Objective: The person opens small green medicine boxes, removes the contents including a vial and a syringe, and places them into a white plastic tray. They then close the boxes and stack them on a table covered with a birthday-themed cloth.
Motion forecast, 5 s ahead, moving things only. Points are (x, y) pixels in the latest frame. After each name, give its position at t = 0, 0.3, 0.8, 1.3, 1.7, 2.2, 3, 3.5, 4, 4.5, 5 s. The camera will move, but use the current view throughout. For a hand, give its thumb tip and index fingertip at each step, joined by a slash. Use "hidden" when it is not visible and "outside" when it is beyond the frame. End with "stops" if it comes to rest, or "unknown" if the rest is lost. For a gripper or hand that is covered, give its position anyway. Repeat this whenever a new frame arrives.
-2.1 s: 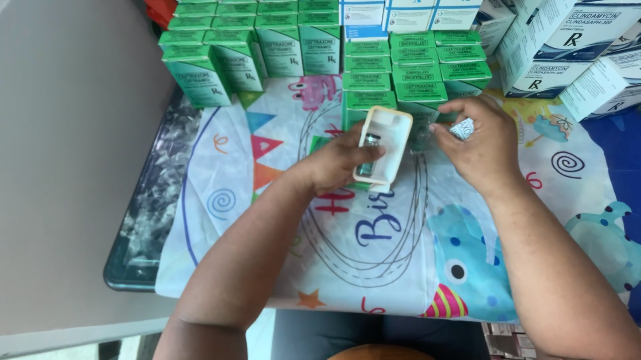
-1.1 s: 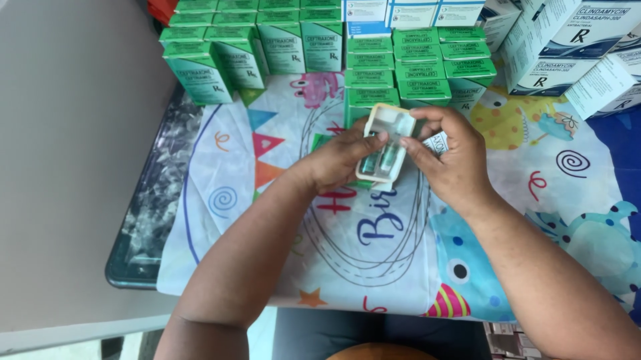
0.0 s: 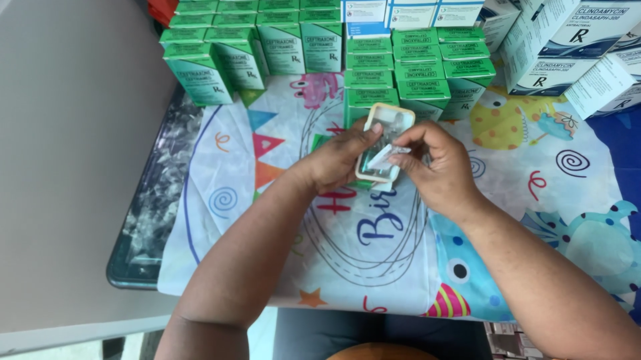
green medicine box: (324, 146) (324, 146) (367, 162) (369, 168) (375, 165) (388, 166) (387, 157) (388, 154) (392, 155) (401, 148) (405, 144)
white plastic tray: (385, 143) (389, 147) (431, 137) (415, 153) (425, 146) (449, 127) (433, 141) (430, 140) (425, 140) (418, 128) (409, 127)
glass vial with green label: (370, 158) (376, 150) (391, 148) (405, 147) (413, 140) (436, 114) (417, 134) (416, 133) (412, 135) (404, 128) hidden
folded paper leaflet: (387, 156) (395, 157) (414, 148) (404, 164) (412, 160) (430, 135) (415, 157) (413, 153) (411, 149) hidden hidden
left hand: (377, 125)/(395, 124) (390, 170)/(392, 131) (388, 176)/(391, 126) (370, 201)/(376, 143) (378, 196)/(384, 131) (388, 200)/(407, 107) (392, 181)/(402, 103) (392, 171)/(405, 108) (398, 171)/(411, 115) (398, 156)/(383, 94) (397, 163)/(388, 105)
right hand: (392, 157)/(400, 142) (398, 164)/(407, 143) (423, 159)/(435, 131) (411, 165)/(423, 148) (418, 162)/(421, 149) (439, 137)/(438, 120) (421, 160)/(432, 139) (418, 153)/(441, 129) (406, 158)/(433, 126) (417, 138)/(434, 120) (419, 146)/(415, 133)

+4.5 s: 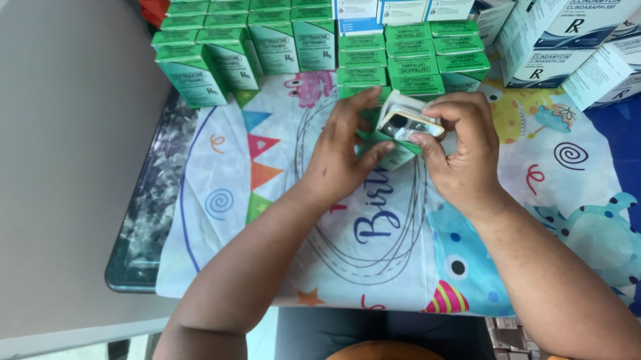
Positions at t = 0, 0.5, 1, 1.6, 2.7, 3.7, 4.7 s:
green medicine box: (395, 143) (399, 139) (400, 142) (399, 153) (403, 149) (419, 118) (449, 116)
left hand: (392, 151)/(375, 89) (392, 158)/(381, 100) (388, 155)/(384, 123) (390, 155)/(369, 123) (384, 156)/(378, 132) (389, 175)/(403, 126) (391, 191)/(411, 159)
right hand: (412, 133)/(427, 113) (413, 141)/(409, 127) (441, 132)/(425, 124) (413, 130)/(412, 123) (406, 168)/(414, 120) (416, 144)/(439, 111) (443, 141)/(456, 105)

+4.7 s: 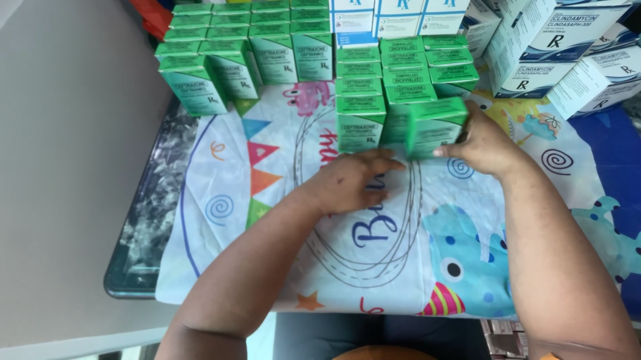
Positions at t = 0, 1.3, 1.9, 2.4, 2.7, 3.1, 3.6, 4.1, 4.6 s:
green medicine box: (437, 127) (448, 110) stops
left hand: (383, 198)/(401, 168) (352, 142)/(321, 94) (358, 143)/(324, 93) (356, 145)/(329, 91) (360, 149)/(329, 89) (357, 149)/(330, 90) (354, 148)/(332, 90) (359, 151)/(330, 88) (361, 149)/(329, 94)
right hand: (432, 151)/(443, 117) (430, 135)/(440, 98) (436, 131)/(442, 92) (444, 128)/(448, 92) (442, 129)/(449, 89) (444, 130)/(447, 98) (447, 127)/(449, 101) (443, 128)/(448, 100) (437, 132)/(444, 94)

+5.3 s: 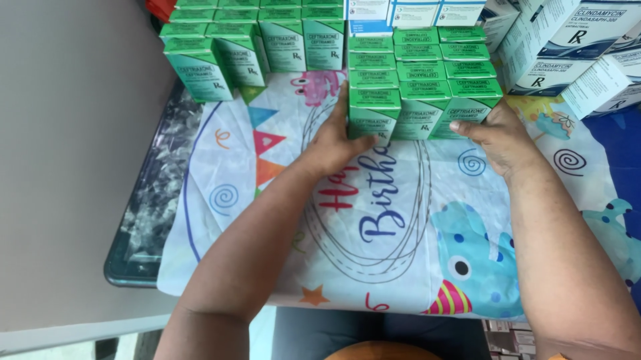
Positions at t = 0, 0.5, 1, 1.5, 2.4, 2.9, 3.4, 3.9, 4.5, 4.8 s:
green medicine box: (197, 70) (197, 70) (197, 70) (197, 70) (237, 62) (271, 82) (412, 169) (414, 169) (414, 170) (406, 161)
left hand: (374, 138)/(340, 79) (350, 110)/(332, 74) (315, 88)/(305, 113) (183, 79)/(196, 98) (222, 76)/(204, 61) (250, 89)/(247, 67) (417, 192)/(430, 128) (414, 193)/(432, 132) (411, 195)/(434, 135) (408, 190)/(423, 127)
right hand: (455, 128)/(461, 95) (457, 115)/(470, 92) (356, 158)/(341, 147) (256, 101)/(244, 64) (250, 81)/(237, 40) (274, 108)/(277, 62) (423, 162)/(423, 138) (427, 172)/(424, 134) (430, 176)/(420, 139) (444, 162)/(442, 124)

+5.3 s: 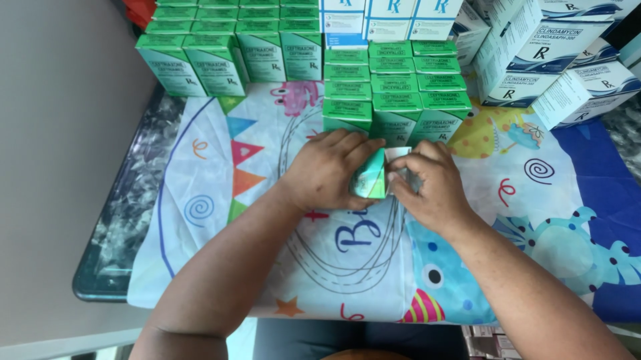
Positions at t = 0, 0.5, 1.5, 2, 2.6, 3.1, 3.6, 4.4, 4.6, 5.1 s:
green medicine box: (369, 174) (370, 175) (372, 174) (374, 173) (373, 174) (374, 173) (374, 174) (375, 173) (370, 165) (368, 187)
white plastic tray: hidden hidden hidden hidden hidden hidden hidden (401, 168) (415, 152) (418, 145)
left hand: (370, 197)/(382, 141) (372, 201)/(385, 141) (374, 201)/(389, 142) (376, 201)/(389, 142) (376, 201)/(389, 142) (376, 201)/(389, 141) (375, 201)/(390, 141) (376, 201)/(389, 137) (372, 196)/(379, 128) (381, 166)/(371, 136)
right hand: (395, 179)/(395, 170) (390, 183)/(393, 172) (390, 182)/(395, 173) (390, 182)/(397, 175) (391, 182)/(398, 175) (390, 182)/(398, 175) (390, 181)/(398, 174) (412, 173)/(421, 168) (443, 145)/(450, 145) (454, 126)/(454, 129)

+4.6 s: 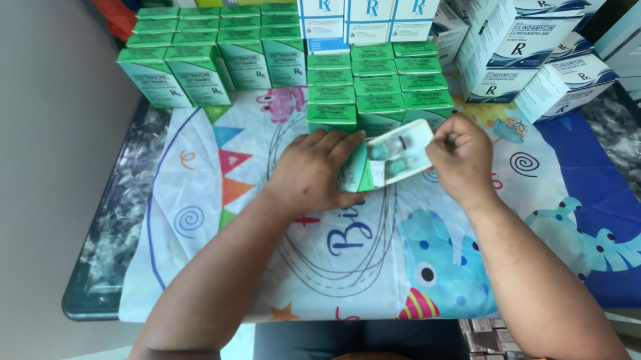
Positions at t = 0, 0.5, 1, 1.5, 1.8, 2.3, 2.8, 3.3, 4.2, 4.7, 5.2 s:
green medicine box: (355, 169) (355, 191) (376, 187) stops
white plastic tray: (401, 153) (402, 147) (376, 156) (371, 153) (373, 162) (363, 146) (364, 149) (371, 155) (366, 146) stops
glass vial with green label: (388, 149) (389, 147) (364, 167) (359, 166) (363, 175) (417, 150) (398, 157) stops
glass ampoule with green label: (402, 164) (405, 160) (379, 170) (379, 167) (379, 177) (367, 156) (368, 159) (372, 167) (424, 145) (419, 140) hidden
left hand: (359, 199)/(361, 132) (365, 169)/(355, 140) (354, 152)/(375, 141) (349, 149)/(368, 132) (355, 154)/(376, 139) (339, 136)/(369, 136) (340, 136)/(374, 145) (350, 146)/(374, 143) (343, 136)/(374, 146) stops
right hand: (427, 145)/(434, 145) (437, 127)/(437, 129) (386, 160)/(393, 134) (364, 180)/(368, 151) (369, 176)/(376, 151) (420, 143)/(426, 130) (399, 157)/(403, 141) (385, 165)/(374, 146) (438, 127)/(448, 109) (406, 148)/(411, 130) (409, 150)/(407, 143)

